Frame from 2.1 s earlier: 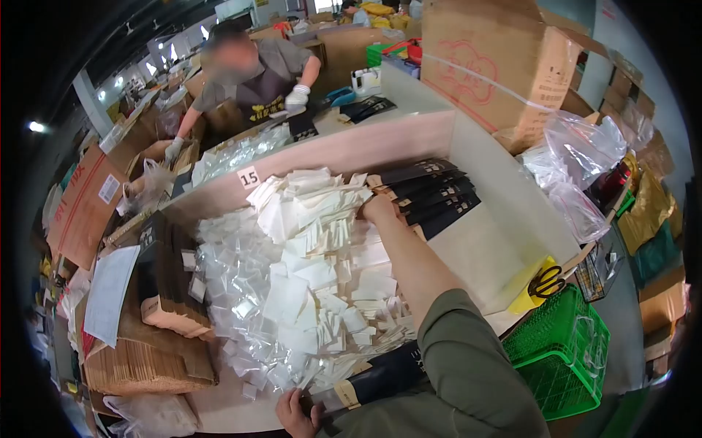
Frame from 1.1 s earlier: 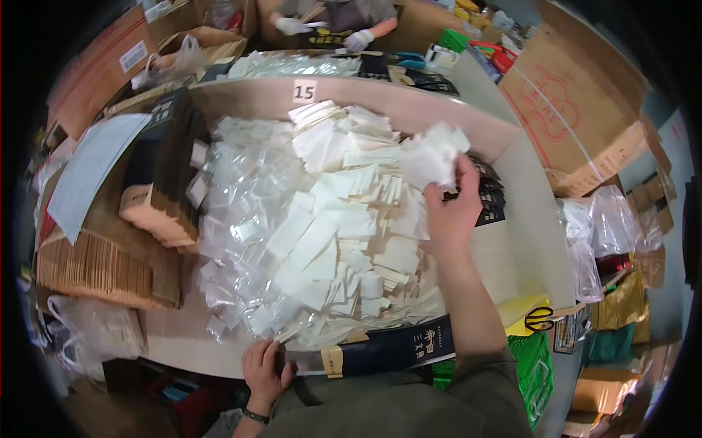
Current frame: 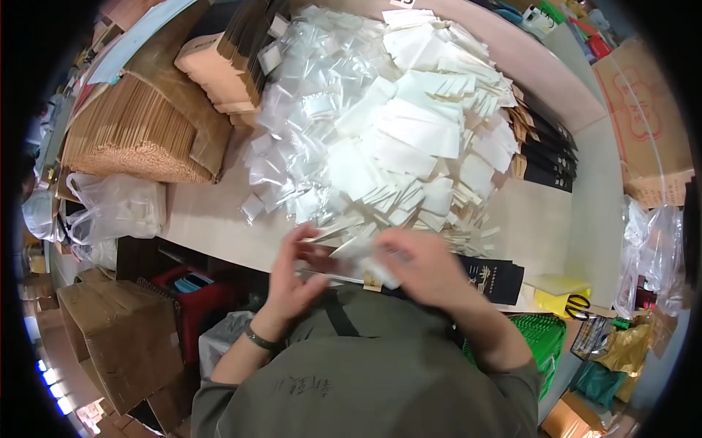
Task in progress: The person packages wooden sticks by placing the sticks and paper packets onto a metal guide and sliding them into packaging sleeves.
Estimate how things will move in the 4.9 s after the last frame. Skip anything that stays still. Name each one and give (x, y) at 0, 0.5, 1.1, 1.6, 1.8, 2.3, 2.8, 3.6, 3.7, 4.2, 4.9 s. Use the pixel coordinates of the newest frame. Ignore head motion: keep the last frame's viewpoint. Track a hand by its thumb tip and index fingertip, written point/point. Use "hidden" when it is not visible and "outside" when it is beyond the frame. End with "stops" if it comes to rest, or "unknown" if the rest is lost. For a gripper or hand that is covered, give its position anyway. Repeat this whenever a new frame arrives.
metal guide: (346, 274) (346, 274) (346, 274) (346, 274) (346, 274) (346, 274) (346, 274) (346, 274) (341, 267) (440, 315) (353, 279)
black paper sleeve: (400, 289) (400, 289) (400, 289) (400, 289) (400, 289) (400, 289) (441, 277) (442, 271) (441, 274) (542, 226) (542, 226)
pair of wooden sticks: hidden hidden hidden hidden hidden hidden (230, 221) (346, 261) hidden hidden hidden
white paper packet: hidden hidden (318, 230) (307, 268) (309, 270) (309, 270) (309, 270) hidden hidden hidden hidden
clear plastic packet: hidden (255, 203) (317, 259) hidden hidden hidden hidden hidden hidden hidden hidden
left hand: (323, 271)/(314, 231) (255, 212)/(246, 194) (316, 257)/(310, 254) (312, 276)/(306, 253) (288, 253)/(277, 231) (142, 96)/(142, 92) (206, 248)/(208, 252) (355, 289)/(343, 237) (342, 282)/(344, 243) (388, 332)/(403, 305) (307, 292)/(318, 259)
right hand: (380, 257)/(378, 242) (330, 233)/(328, 227) (327, 228)/(329, 217) (315, 267)/(316, 255) (323, 226)/(324, 218) (341, 253)/(347, 252) (375, 290)/(378, 271) (372, 283)/(366, 261) (374, 298)/(363, 284) (400, 297)/(405, 268) (401, 270)/(407, 272)

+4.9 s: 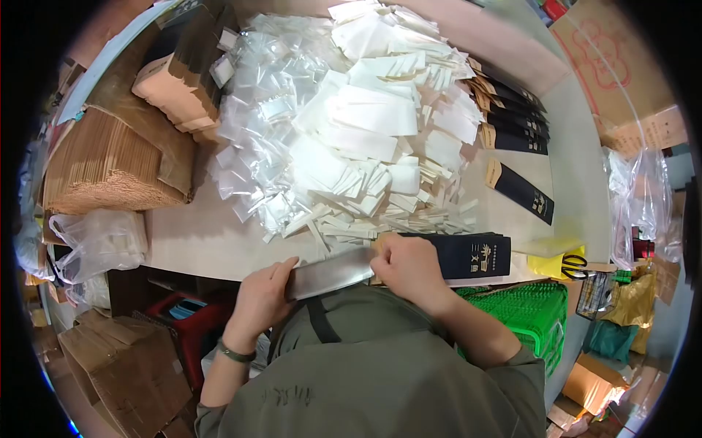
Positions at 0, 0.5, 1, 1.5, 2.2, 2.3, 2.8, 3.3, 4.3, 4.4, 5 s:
metal guide: (331, 274) (260, 286) (260, 286) (260, 286) (260, 286) (260, 286) (260, 286) (260, 286) (397, 260) (340, 239) (297, 275)
black paper sleeve: (450, 256) (418, 262) (418, 262) (418, 262) (418, 262) (418, 262) (434, 261) (425, 260) (514, 170) stops
black paper sleeve: hidden hidden hidden hidden hidden hidden hidden hidden (479, 264) (458, 261) (403, 273)
pair of wooden sticks: hidden hidden hidden hidden hidden hidden (290, 261) (323, 256) hidden hidden hidden
white paper packet: hidden hidden hidden (323, 207) (290, 256) (289, 258) (302, 252) (326, 253) hidden hidden hidden
clear plastic packet: hidden hidden (244, 162) (302, 270) hidden hidden hidden hidden hidden hidden hidden
left hand: (291, 296)/(296, 261) (248, 230)/(240, 210) (257, 172)/(250, 172) (293, 263)/(287, 257) (115, 129)/(106, 125) (109, 130)/(103, 128) (243, 271)/(245, 267) (302, 250)/(302, 243) (348, 298)/(344, 270) (314, 271)/(304, 242) (277, 256)/(266, 228)
right hand: (379, 258)/(386, 258) (397, 226)/(407, 222) (332, 171)/(333, 167) (327, 220)/(333, 215) (303, 265)/(300, 257) (309, 271)/(307, 262) (368, 287)/(373, 268) (358, 281)/(354, 260) (384, 269)/(395, 255) (382, 262)/(397, 262) (312, 230)/(310, 226)

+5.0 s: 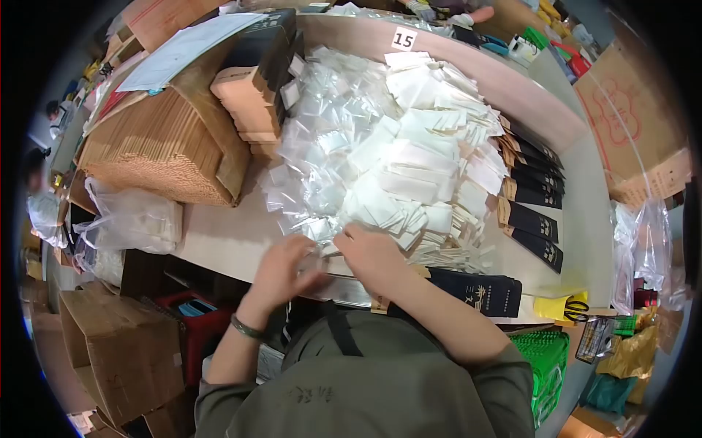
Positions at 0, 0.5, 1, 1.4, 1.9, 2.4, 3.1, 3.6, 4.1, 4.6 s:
metal guide: (340, 290) (340, 290) (340, 290) (340, 290) (340, 290) (340, 290) (340, 290) (382, 285) (401, 274) (377, 273)
black paper sleeve: (444, 293) (444, 293) (444, 293) (444, 293) (444, 293) (436, 291) (444, 300) (495, 277) (513, 248) (528, 221)
pair of wooden sticks: hidden hidden hidden hidden hidden (274, 255) (347, 283) hidden hidden hidden
white paper packet: hidden hidden hidden (396, 180) (317, 290) (314, 284) hidden hidden hidden hidden
clear plastic packet: hidden hidden (280, 208) (333, 291) hidden hidden hidden hidden hidden hidden
left hand: (318, 270)/(314, 243) (330, 173)/(325, 158) (284, 208)/(283, 215) (314, 273)/(300, 265) (170, 119)/(168, 111) (243, 270)/(246, 271) (326, 275)/(323, 271) (354, 295)/(348, 275) (377, 316)/(379, 300) (345, 304)/(343, 271)
right hand: (352, 252)/(352, 248) (349, 250)/(352, 243) (377, 242)/(381, 239) (385, 207)/(389, 207) (341, 290)/(343, 289) (374, 306)/(380, 287) (378, 310)/(375, 288) (416, 292)/(428, 287) (408, 303)/(421, 283) (408, 284)/(417, 286)

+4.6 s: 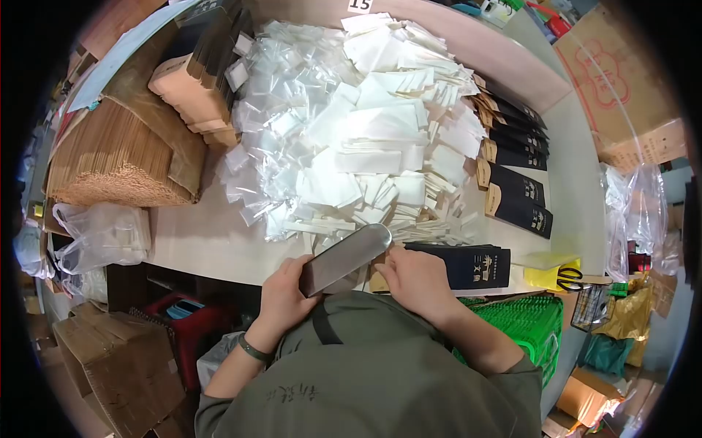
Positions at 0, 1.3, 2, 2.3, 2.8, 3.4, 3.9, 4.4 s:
metal guide: (346, 258) (284, 285) (284, 285) (284, 285) (284, 285) (284, 285) (284, 285) (345, 293)
black paper sleeve: (452, 267) (405, 278) (405, 278) (405, 278) (405, 278) (425, 274) (421, 274) (440, 273)
pair of wooden sticks: hidden hidden hidden hidden hidden (285, 269) (317, 259) hidden
white paper packet: hidden hidden hidden (403, 111) (293, 276) (300, 266) hidden hidden
clear plastic packet: hidden (239, 170) (323, 274) (320, 275) hidden hidden hidden hidden
left hand: (319, 292)/(311, 257) (238, 174)/(233, 162) (309, 268)/(306, 257) (293, 262)/(286, 246) (135, 109)/(132, 107) (242, 279)/(244, 275) (295, 251)/(293, 246) (328, 291)/(328, 261)
right hand: (382, 266)/(393, 266) (423, 231)/(420, 221) (402, 146)/(404, 140) (399, 129)/(402, 128) (311, 281)/(316, 277) (362, 298)/(366, 281) (361, 293)/(359, 269) (363, 308)/(362, 295)

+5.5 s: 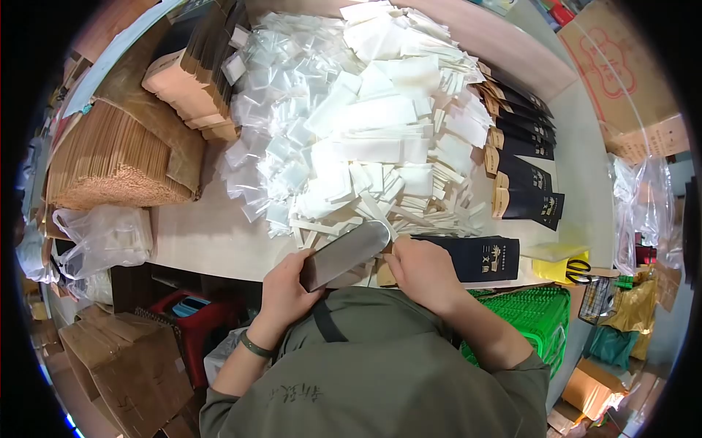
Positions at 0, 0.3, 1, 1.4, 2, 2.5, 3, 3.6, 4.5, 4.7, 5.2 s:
metal guide: (347, 254) (344, 277) (308, 278) (308, 278) (308, 278) (308, 278) (308, 278) (340, 280) (355, 260) (350, 277) (312, 271)
black paper sleeve: (458, 260) (452, 260) (413, 287) (413, 287) (413, 287) (413, 287) (437, 267) (446, 263) (529, 209) stops
black paper sleeve: hidden hidden hidden hidden hidden hidden hidden hidden (459, 261) (454, 259) (434, 266)
white paper packet: hidden hidden (373, 140) (381, 136) (324, 275) (312, 273) (310, 267) hidden hidden hidden hidden
clear plastic packet: hidden hidden (284, 169) (280, 239) hidden hidden hidden hidden hidden hidden hidden
left hand: (322, 282)/(314, 252) (323, 292)/(325, 254) (291, 176)/(275, 173) (275, 241)/(269, 237) (119, 148)/(111, 147) (93, 137)/(95, 132) (272, 277)/(270, 272) (348, 284)/(345, 240) (330, 288)/(324, 256) (324, 298)/(331, 260) (261, 232)/(250, 220)
right hand: (395, 259)/(402, 256) (371, 267)/(379, 268) (391, 161)/(391, 154) (391, 152)/(399, 151) (345, 278)/(349, 275) (335, 287)/(337, 275) (381, 292)/(385, 274) (376, 284)/(369, 269) (389, 263)/(403, 262) (380, 267)/(386, 265) (387, 211)/(394, 211)

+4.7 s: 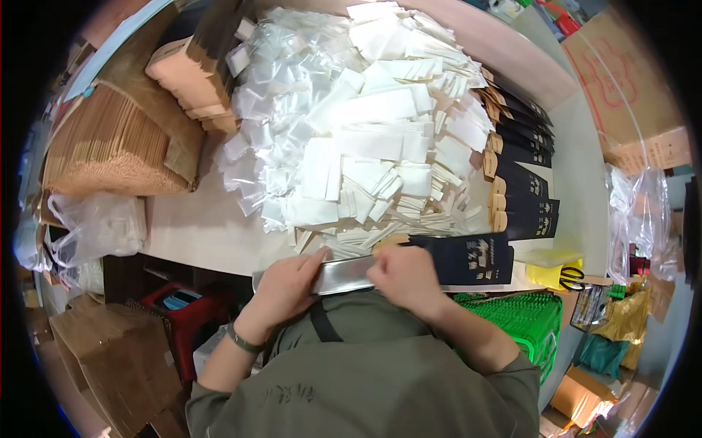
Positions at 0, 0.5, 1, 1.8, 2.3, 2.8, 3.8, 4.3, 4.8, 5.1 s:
metal guide: (344, 275) (306, 267) (306, 267) (306, 267) (306, 267) (306, 267) (340, 276) (413, 274) (343, 272) (331, 266)
black paper sleeve: (450, 261) (429, 267) (429, 267) (429, 267) (429, 267) (435, 267) (468, 268) (532, 192) stops
black paper sleeve: hidden hidden hidden hidden hidden hidden hidden (472, 266) (456, 263) (410, 269)
white paper packet: hidden hidden (315, 205) (310, 262) (299, 261) (281, 256) hidden hidden hidden hidden
left hand: (317, 295)/(326, 257) (257, 226)/(246, 213) (232, 192)/(230, 191) (125, 112)/(123, 114) (125, 105)/(120, 104) (226, 270)/(228, 268) (314, 284)/(317, 253) (363, 319)/(360, 299) (305, 282)/(312, 250) (310, 254)/(306, 224)
right hand: (375, 266)/(381, 264) (385, 209)/(391, 210) (303, 197)/(311, 194) (328, 278)/(326, 275) (332, 273)/(331, 261) (370, 296)/(375, 275) (383, 291)/(381, 278) (382, 284)/(387, 254) (381, 259)/(390, 261) (428, 216)/(436, 213)

